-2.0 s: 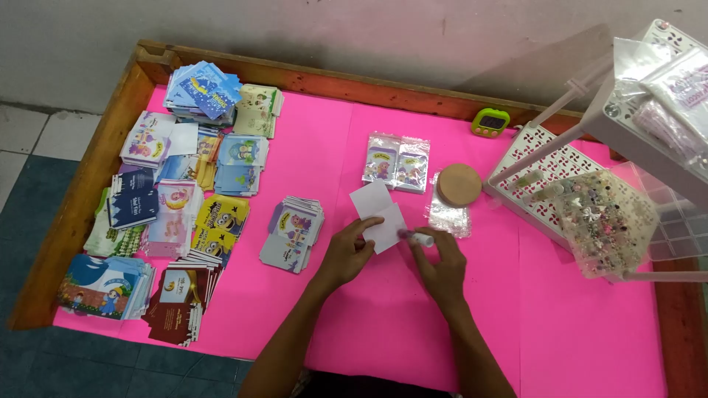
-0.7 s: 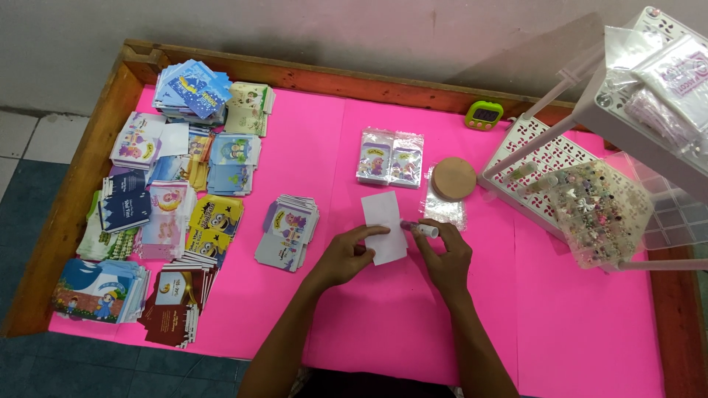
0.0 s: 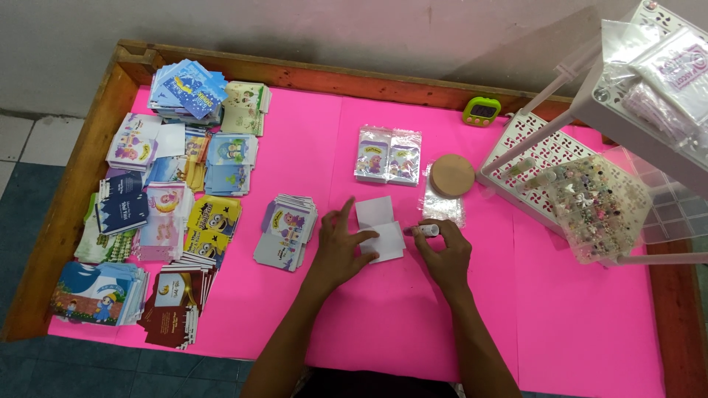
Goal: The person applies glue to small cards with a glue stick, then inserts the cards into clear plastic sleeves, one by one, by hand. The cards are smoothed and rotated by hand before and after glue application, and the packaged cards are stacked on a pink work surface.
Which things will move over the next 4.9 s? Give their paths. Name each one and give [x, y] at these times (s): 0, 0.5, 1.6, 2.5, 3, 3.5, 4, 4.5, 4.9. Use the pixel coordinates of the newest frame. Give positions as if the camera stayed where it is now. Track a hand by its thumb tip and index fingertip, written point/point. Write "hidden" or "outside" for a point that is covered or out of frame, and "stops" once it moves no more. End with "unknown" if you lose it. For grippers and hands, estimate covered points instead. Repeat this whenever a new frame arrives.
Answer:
purple and white glue stick: [424, 230] [401, 247] [405, 234] [379, 263] [381, 263] [411, 238] [406, 248] [401, 253] [397, 255]
right hand: [413, 229]/[420, 225] [390, 247]/[395, 242] [399, 237]/[402, 228] [372, 266]/[373, 261] [373, 267]/[373, 261] [403, 240]/[408, 234] [397, 250]/[401, 244] [393, 257]/[396, 251] [388, 260]/[392, 252]

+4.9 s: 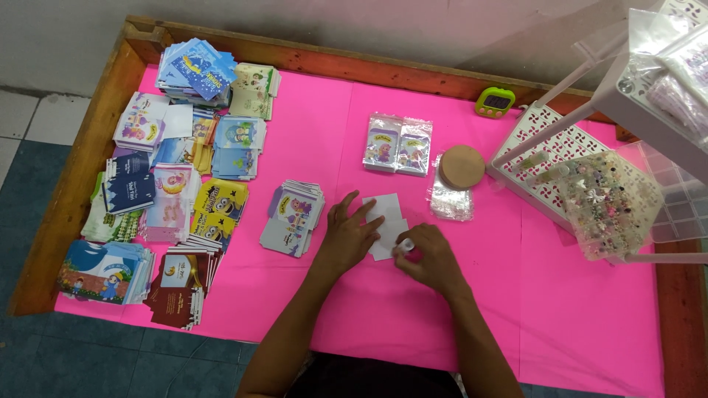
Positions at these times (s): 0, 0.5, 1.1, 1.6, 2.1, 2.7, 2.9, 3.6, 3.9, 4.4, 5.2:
purple and white glue stick: [404, 247] [415, 227] [396, 247] [395, 249] [418, 224] [498, 213] [495, 216] stops
left hand: [377, 235]/[382, 221] [378, 231]/[383, 218] [385, 256]/[381, 236] [383, 258]/[380, 237] [383, 251]/[377, 248] [382, 251]/[378, 247] [382, 254]/[377, 247] [382, 260]/[376, 258] [379, 257]/[379, 252] [372, 259]/[380, 252] [369, 259]/[379, 252]
right hand: [394, 251]/[399, 243] [408, 229]/[413, 220] [390, 247]/[392, 243] [389, 254]/[387, 246] [412, 229]/[413, 218] [480, 217]/[497, 207] [476, 218]/[494, 210] [449, 248]/[456, 239] [402, 258]/[401, 253] [385, 261]/[391, 266] [409, 256]/[418, 261]

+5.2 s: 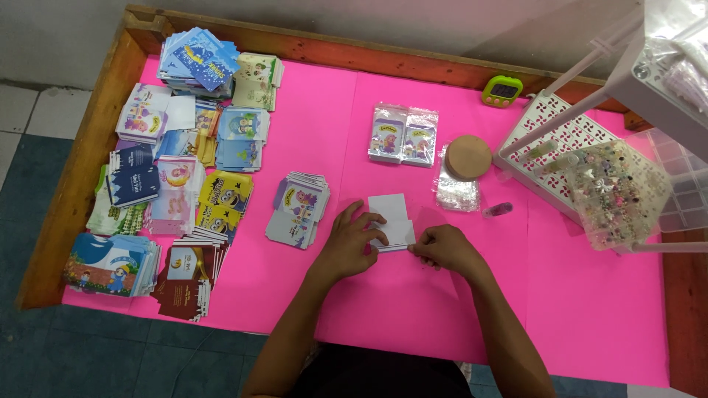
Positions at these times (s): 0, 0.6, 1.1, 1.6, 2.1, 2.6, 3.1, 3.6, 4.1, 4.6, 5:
small folding cartoon card with white back: [393, 222] [391, 218] [391, 222] [380, 238] stops
left hand: [373, 253]/[383, 246] [374, 251]/[384, 242] [376, 250]/[383, 241] [398, 268]/[392, 255] [394, 249]/[390, 231] [397, 250]/[388, 233] [398, 250]/[390, 230] [403, 255]/[391, 234] stops
right hand: [413, 250]/[422, 254] [387, 255]/[394, 258] [420, 248]/[426, 252] [408, 243]/[406, 228] [405, 240]/[405, 236] [395, 227]/[400, 234] [413, 233]/[418, 241] [392, 227]/[399, 234] [414, 233]/[421, 240] [399, 228]/[406, 235] [417, 231]/[423, 239]

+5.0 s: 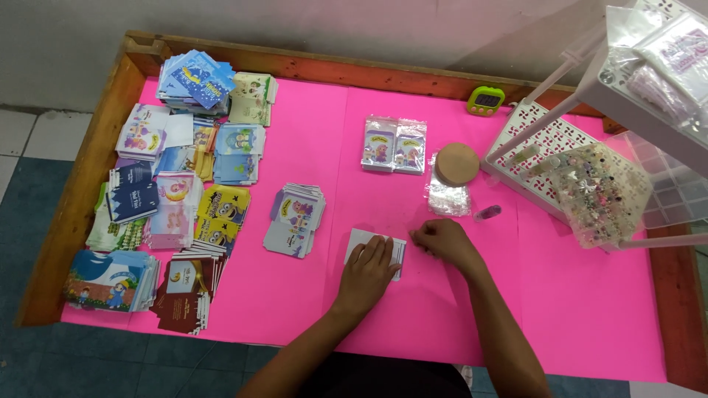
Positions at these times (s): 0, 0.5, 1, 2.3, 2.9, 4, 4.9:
small folding cartoon card with white back: [381, 252] [380, 252] [382, 252] [403, 211] [401, 217] [391, 261] [384, 236]
left hand: [401, 264]/[391, 241] [401, 263]/[392, 240] [397, 259]/[394, 236] [398, 237]/[387, 242] [394, 234]/[382, 233] [390, 234]/[386, 237] [372, 215]/[372, 216]
right hand: [414, 239]/[420, 247] [406, 247]/[409, 247] [403, 244]/[408, 242] [403, 231]/[409, 240] [410, 228]/[408, 222] [392, 243]/[390, 244] [392, 243]/[398, 224]

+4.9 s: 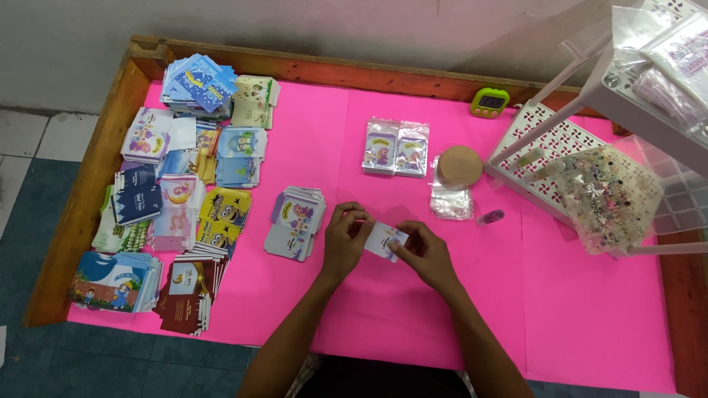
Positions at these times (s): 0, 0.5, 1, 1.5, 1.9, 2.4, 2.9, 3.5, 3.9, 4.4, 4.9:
small folding cartoon card with white back: [385, 241] [392, 225] [393, 246] [389, 261] [387, 268] [396, 243] [396, 244] [398, 252] [401, 254] [393, 261] [387, 268]
left hand: [372, 219]/[372, 221] [373, 224]/[365, 211] [381, 236]/[381, 226] [385, 240]/[384, 240] [384, 241]/[381, 245] [378, 233]/[378, 235] [387, 238]/[386, 236] [389, 241]/[389, 239] [392, 248]/[389, 248] [391, 239]/[387, 235] [383, 239]/[382, 242]
right hand: [393, 248]/[400, 229] [419, 232]/[414, 224] [398, 240]/[400, 227] [394, 248]/[387, 249] [394, 253]/[391, 259] [413, 236]/[407, 236] [403, 237]/[403, 229] [407, 234]/[400, 228] [412, 236]/[403, 235] [398, 244]/[389, 245] [393, 250]/[389, 258]

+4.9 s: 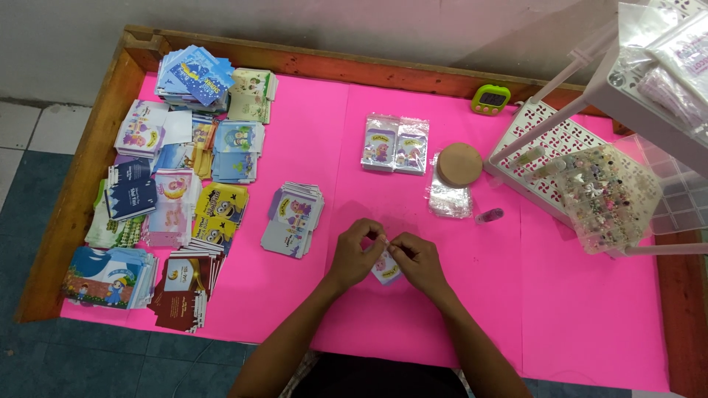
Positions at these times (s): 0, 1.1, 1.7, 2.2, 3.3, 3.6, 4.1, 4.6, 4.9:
small folding cartoon card with white back: [386, 264] [385, 237] [394, 240] [396, 238] [394, 238] [383, 241] [387, 237] [407, 230] [405, 234]
clear plastic sleeve: hidden hidden hidden hidden [449, 191] [362, 212] [348, 207] [342, 204] [353, 205]
left hand: [382, 236]/[382, 238] [369, 223]/[372, 218] [385, 233]/[387, 221] [388, 233]/[390, 227] [380, 223]/[385, 221] [365, 217]/[363, 202] [343, 206]/[339, 191] [355, 209]/[351, 196] [361, 216]/[352, 197]
right hand: [392, 246]/[388, 254] [403, 231]/[395, 239] [438, 189]/[439, 182] [437, 186]/[439, 184] [446, 192]/[443, 188] [383, 227]/[373, 221] [380, 249]/[388, 217] [399, 232]/[407, 216] [409, 226]/[413, 209]

